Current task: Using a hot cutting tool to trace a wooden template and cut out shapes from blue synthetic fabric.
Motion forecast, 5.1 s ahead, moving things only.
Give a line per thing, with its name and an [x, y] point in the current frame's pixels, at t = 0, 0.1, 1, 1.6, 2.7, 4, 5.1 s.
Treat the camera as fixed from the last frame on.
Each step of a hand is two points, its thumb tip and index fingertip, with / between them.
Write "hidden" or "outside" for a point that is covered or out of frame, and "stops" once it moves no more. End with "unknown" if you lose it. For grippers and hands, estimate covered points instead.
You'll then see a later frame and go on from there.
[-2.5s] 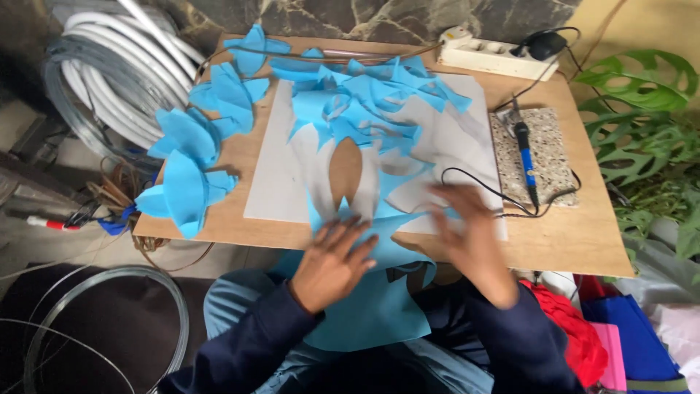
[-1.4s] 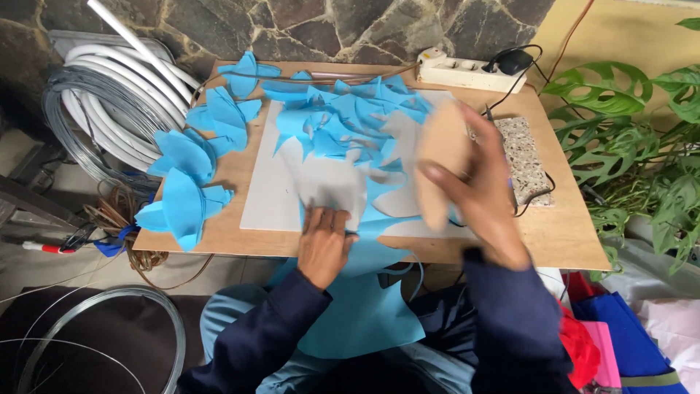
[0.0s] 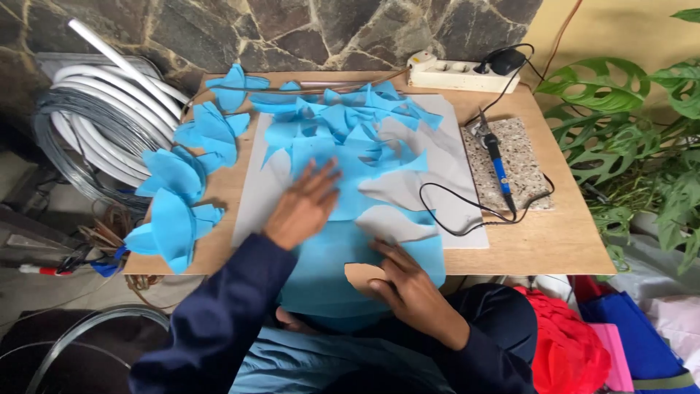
leaf-shaped wooden template: [370, 280] [366, 285] [351, 151] [391, 113] [337, 114] [340, 206] [345, 198]
blue fabric sheet with cutouts: [355, 219] [350, 221] [345, 223] [349, 219] [345, 215] [354, 244] [354, 244]
left hand: [338, 199]/[337, 195] [338, 229]/[340, 198] [349, 273]/[347, 232] [350, 259]/[350, 229] [354, 248]/[356, 219] [323, 237]/[331, 206] [353, 241]/[340, 194]
right hand: [371, 282]/[385, 283] [367, 287]/[381, 283] [339, 134]/[349, 136] [380, 104]/[390, 104] [330, 102]/[331, 103] [349, 198]/[355, 182] [367, 229]/[365, 214]

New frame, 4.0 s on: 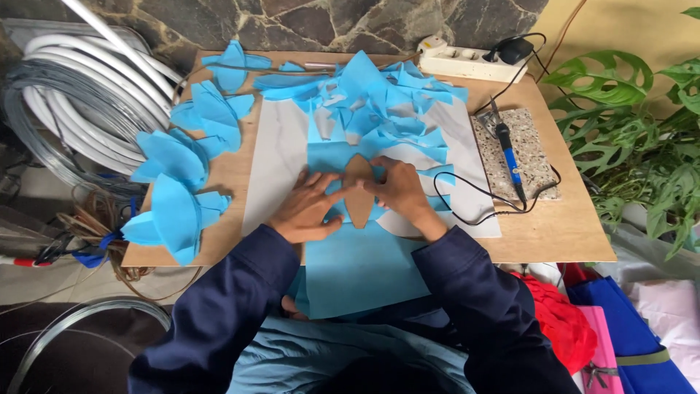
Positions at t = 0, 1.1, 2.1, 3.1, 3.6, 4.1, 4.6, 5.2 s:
leaf-shaped wooden template: [359, 190] [366, 183] stops
left hand: [341, 222]/[348, 191] [375, 226]/[360, 179] [374, 218]/[370, 173] [358, 209]/[358, 185] [358, 208]/[366, 177] [358, 209]/[366, 177] [357, 210]/[365, 178] [361, 211]/[357, 185]
right hand: [367, 183]/[372, 166] [388, 214]/[385, 198] [389, 214]/[385, 198] [451, 228]/[449, 204] [527, 236]/[531, 212] [514, 230]/[519, 206] [561, 182]/[555, 169] [513, 154]/[507, 152]

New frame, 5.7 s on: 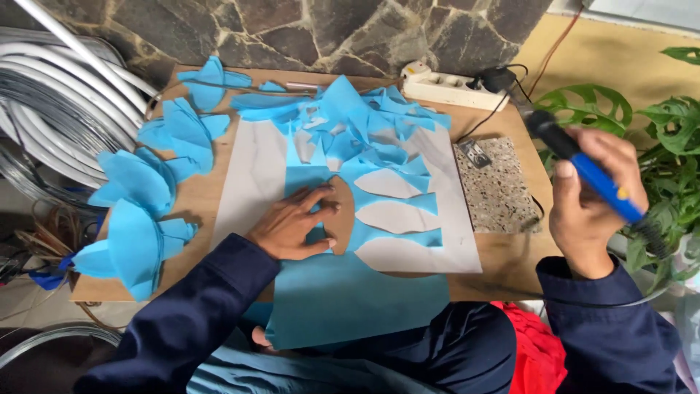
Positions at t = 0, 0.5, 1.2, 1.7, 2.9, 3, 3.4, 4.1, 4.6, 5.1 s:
blue and black soldering iron: [585, 166] [401, 168] [393, 168] [389, 178] [402, 182] [397, 185] [394, 188] [388, 192] [401, 184] [395, 186]
left hand: [333, 243]/[331, 217] [334, 244]/[332, 216] [335, 240]/[335, 212] [337, 241]/[337, 212] [338, 241]/[339, 211] [338, 240]/[339, 210] [340, 239]/[339, 207] stops
right hand: [562, 161]/[579, 143] [391, 174]/[394, 165] [384, 167]/[384, 164] [376, 178]/[378, 171] [387, 183]/[389, 172] [381, 184]/[382, 173] [377, 184]/[381, 177] [374, 187]/[377, 182] [385, 181]/[385, 174] [381, 182]/[382, 177]

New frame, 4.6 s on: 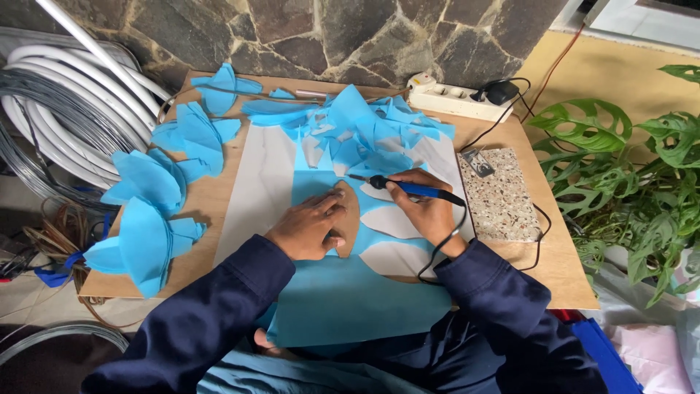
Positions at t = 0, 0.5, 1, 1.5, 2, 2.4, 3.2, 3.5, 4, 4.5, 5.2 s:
blue and black soldering iron: [406, 187] [400, 189] [397, 190] [398, 194] [402, 184] [400, 187] [402, 196] [404, 202] [405, 213] [397, 230] [391, 258]
right hand: [390, 185]/[390, 178] [386, 186]/[387, 181] [382, 184]/[383, 180] [382, 190]/[384, 188] [388, 177]/[388, 177] [385, 178]/[384, 181] [387, 188]/[389, 193] [389, 193]/[389, 196] [390, 202]/[391, 206] [385, 219]/[384, 222] [378, 245]/[377, 248]

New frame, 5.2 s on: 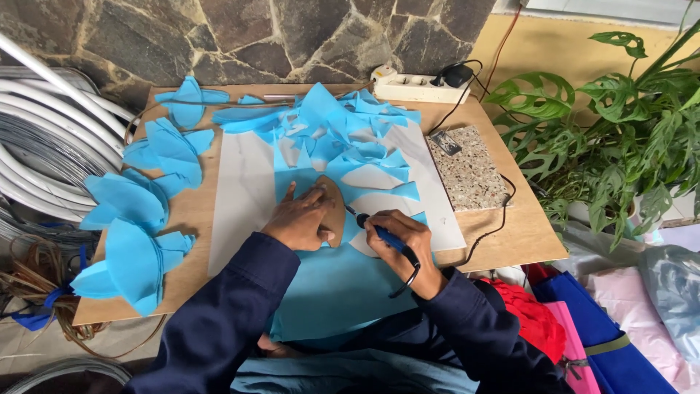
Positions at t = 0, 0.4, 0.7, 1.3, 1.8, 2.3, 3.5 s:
blue and black soldering iron: [382, 233] [380, 245] [378, 251] [374, 265] [388, 267] [406, 232] [372, 243]
right hand: [368, 223]/[368, 226] [366, 232]/[367, 232] [361, 240]/[362, 237] [355, 256]/[359, 251] [371, 259]/[370, 254] [388, 230]/[392, 218] [357, 235]/[362, 229]

